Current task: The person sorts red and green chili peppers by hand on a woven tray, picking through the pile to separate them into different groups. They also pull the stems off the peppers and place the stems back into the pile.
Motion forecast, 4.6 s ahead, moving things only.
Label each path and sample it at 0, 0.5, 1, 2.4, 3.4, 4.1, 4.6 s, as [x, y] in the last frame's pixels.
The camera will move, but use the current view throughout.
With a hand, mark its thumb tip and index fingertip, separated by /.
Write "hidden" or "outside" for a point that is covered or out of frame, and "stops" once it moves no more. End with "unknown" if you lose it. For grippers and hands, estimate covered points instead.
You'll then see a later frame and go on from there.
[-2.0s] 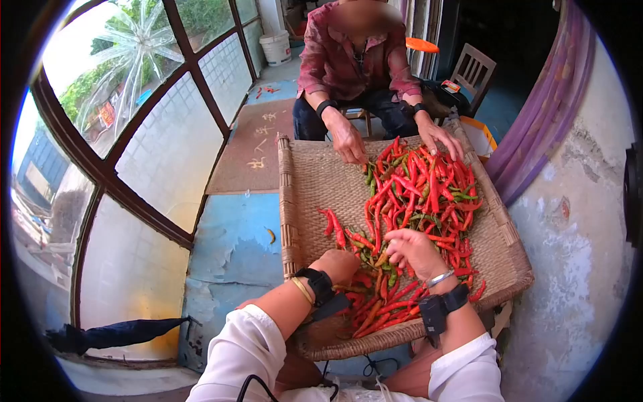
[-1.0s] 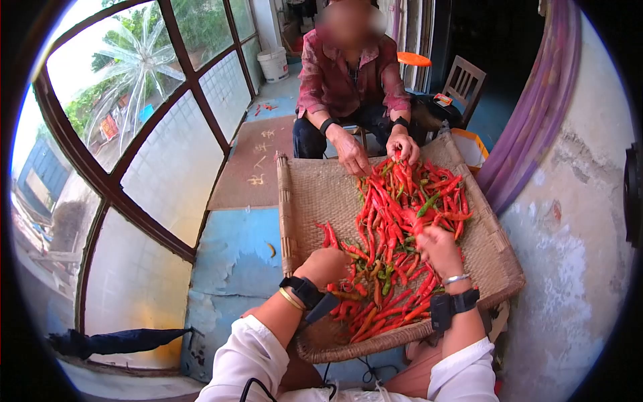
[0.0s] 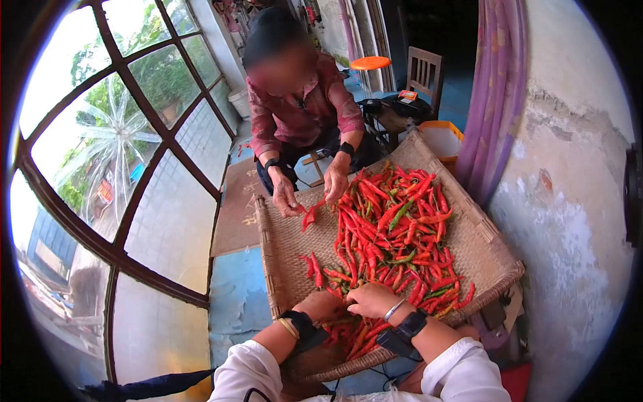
left hand: [337, 316]/[339, 307] [338, 300]/[337, 290] [339, 294]/[342, 285] [326, 282]/[321, 273] [331, 301]/[330, 299] [337, 293]/[338, 287] [340, 315]/[348, 308]
right hand: [350, 309]/[350, 300] [344, 296]/[345, 286] [342, 294]/[342, 294] [400, 228]/[399, 223] [354, 312]/[355, 303] [365, 276]/[368, 279] [356, 303]/[353, 293]

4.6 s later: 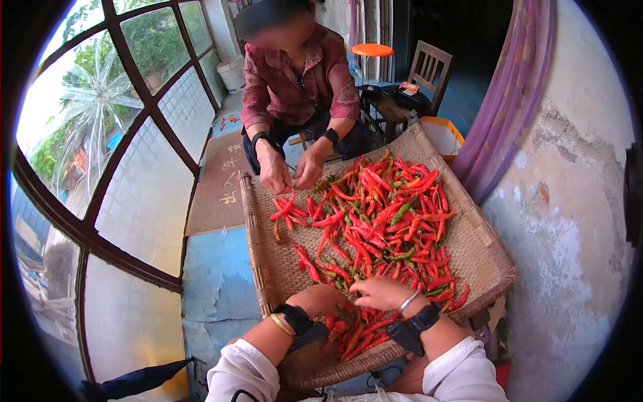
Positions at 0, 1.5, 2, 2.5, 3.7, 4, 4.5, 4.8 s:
left hand: [337, 314]/[345, 305] [334, 326]/[343, 314] [327, 312]/[326, 312] [343, 297]/[340, 293] [338, 310]/[345, 299] [334, 314]/[334, 310] [349, 301]/[346, 296] [341, 285]/[342, 277]
right hand: [358, 302]/[352, 290] [365, 324]/[364, 316] [375, 322]/[375, 315] [345, 309]/[347, 299] [373, 259]/[368, 255] [355, 295]/[353, 288] [353, 302]/[354, 294] [388, 255]/[388, 259]

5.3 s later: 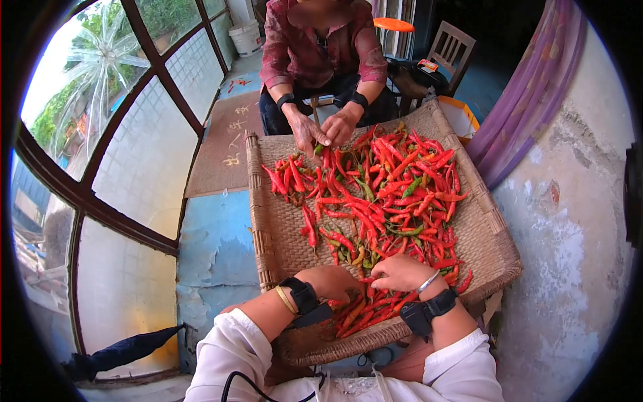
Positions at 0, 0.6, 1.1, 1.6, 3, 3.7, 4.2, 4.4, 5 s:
curved green chili pepper: hidden hidden [367, 244] [387, 190] stops
left hand: [346, 299]/[363, 288] [336, 306]/[345, 300] [357, 256]/[355, 244] [333, 248]/[339, 231] [350, 264]/[355, 255] [332, 259]/[330, 253] [355, 312]/[355, 311] [360, 323]/[367, 324] [341, 294]/[338, 290]
right hand: [375, 288]/[373, 274] [362, 276]/[358, 272] [362, 245]/[362, 240] [382, 228]/[383, 208] [376, 262]/[378, 252] [393, 231]/[398, 235] [391, 299]/[396, 296] [392, 314]/[398, 310] [374, 294]/[367, 277]

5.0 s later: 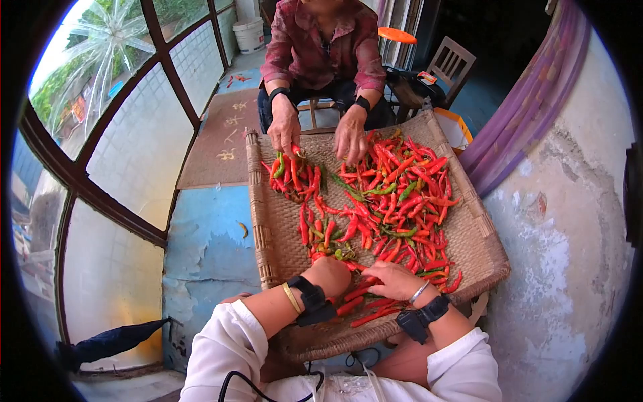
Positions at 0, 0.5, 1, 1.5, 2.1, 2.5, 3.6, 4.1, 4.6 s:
left hand: [338, 289]/[334, 285] [332, 286]/[329, 279] [356, 252]/[355, 245] [351, 238]/[350, 231] [345, 268]/[345, 258] [344, 262]/[345, 251] [344, 273]/[340, 267] [348, 300]/[346, 292] [350, 323]/[347, 321]
right hand: [370, 290]/[363, 273] [375, 288]/[369, 272] [362, 255]/[364, 249] [408, 211]/[405, 211] [376, 238]/[379, 231] [377, 218]/[383, 221] [440, 270]/[446, 265] [418, 287]/[417, 281] [420, 297]/[428, 292]

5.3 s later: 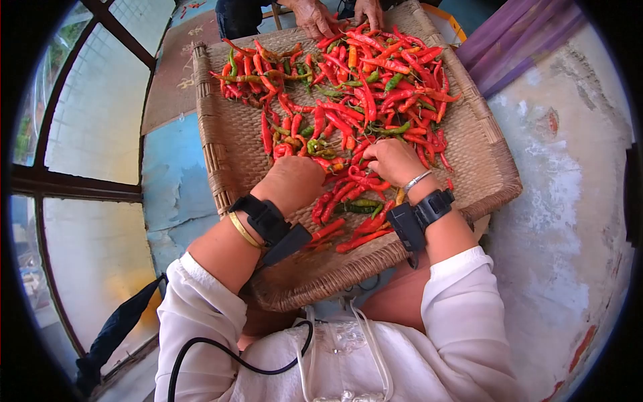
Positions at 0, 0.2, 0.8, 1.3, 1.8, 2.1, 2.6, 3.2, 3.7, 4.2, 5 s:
red chili pepper: hidden hidden [358, 160] [388, 168] hidden hidden hidden hidden hidden hidden hidden
red chili pepper: hidden hidden hidden hidden [370, 173] [407, 87] [384, 66] hidden hidden hidden hidden
dark red chili pepper: hidden hidden hidden hidden hidden hidden hidden [345, 161] [370, 121] hidden hidden
left hand: [313, 187]/[307, 184] [325, 190]/[319, 181] [342, 172]/[333, 166] [342, 179]/[335, 174] [368, 186]/[365, 175] [356, 169]/[354, 164] [332, 174]/[331, 162] [329, 169]/[329, 154] [318, 175]/[322, 155] [322, 163]/[326, 146] [324, 158]/[327, 149]
right hand: [370, 165]/[369, 156] [368, 161]/[368, 158] [374, 165]/[376, 158] [398, 170]/[398, 155] [375, 164]/[375, 162] [426, 89]/[421, 79] [363, 132]/[361, 116] [363, 164]/[355, 162] [371, 130]/[370, 110] [352, 150]/[351, 136] [344, 152]/[337, 141]

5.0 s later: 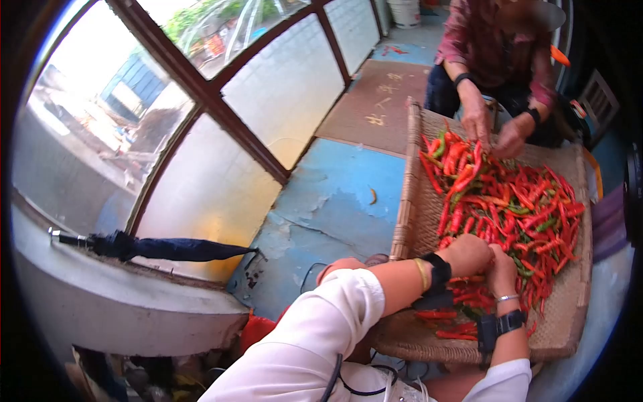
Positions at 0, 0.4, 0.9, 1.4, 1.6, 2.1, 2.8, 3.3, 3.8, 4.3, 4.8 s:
large red chili pepper: hidden hidden hidden [502, 272] [506, 268] [539, 228] [500, 213] [500, 213] hidden hidden hidden
orange chili pepper: hidden hidden hidden hidden hidden hidden [508, 298] [523, 279] [510, 219] [490, 208] [490, 208]
left hand: [476, 261]/[481, 255] [479, 263]/[486, 251] [487, 273]/[489, 265] [491, 277]/[489, 269] [489, 267]/[493, 265] [527, 242]/[528, 247] [519, 273]/[526, 265] [500, 195]/[502, 180] [504, 233]/[503, 235] [482, 270]/[486, 266] [474, 293]/[478, 280]
right hand: [488, 264]/[489, 252] [489, 263]/[494, 252] [511, 273]/[509, 266] [518, 271]/[514, 272] [533, 257]/[525, 262] [496, 274]/[495, 263] [532, 277]/[524, 286] [552, 262]/[540, 271] [521, 264]/[517, 265] [485, 287]/[487, 281] [518, 277]/[519, 285]

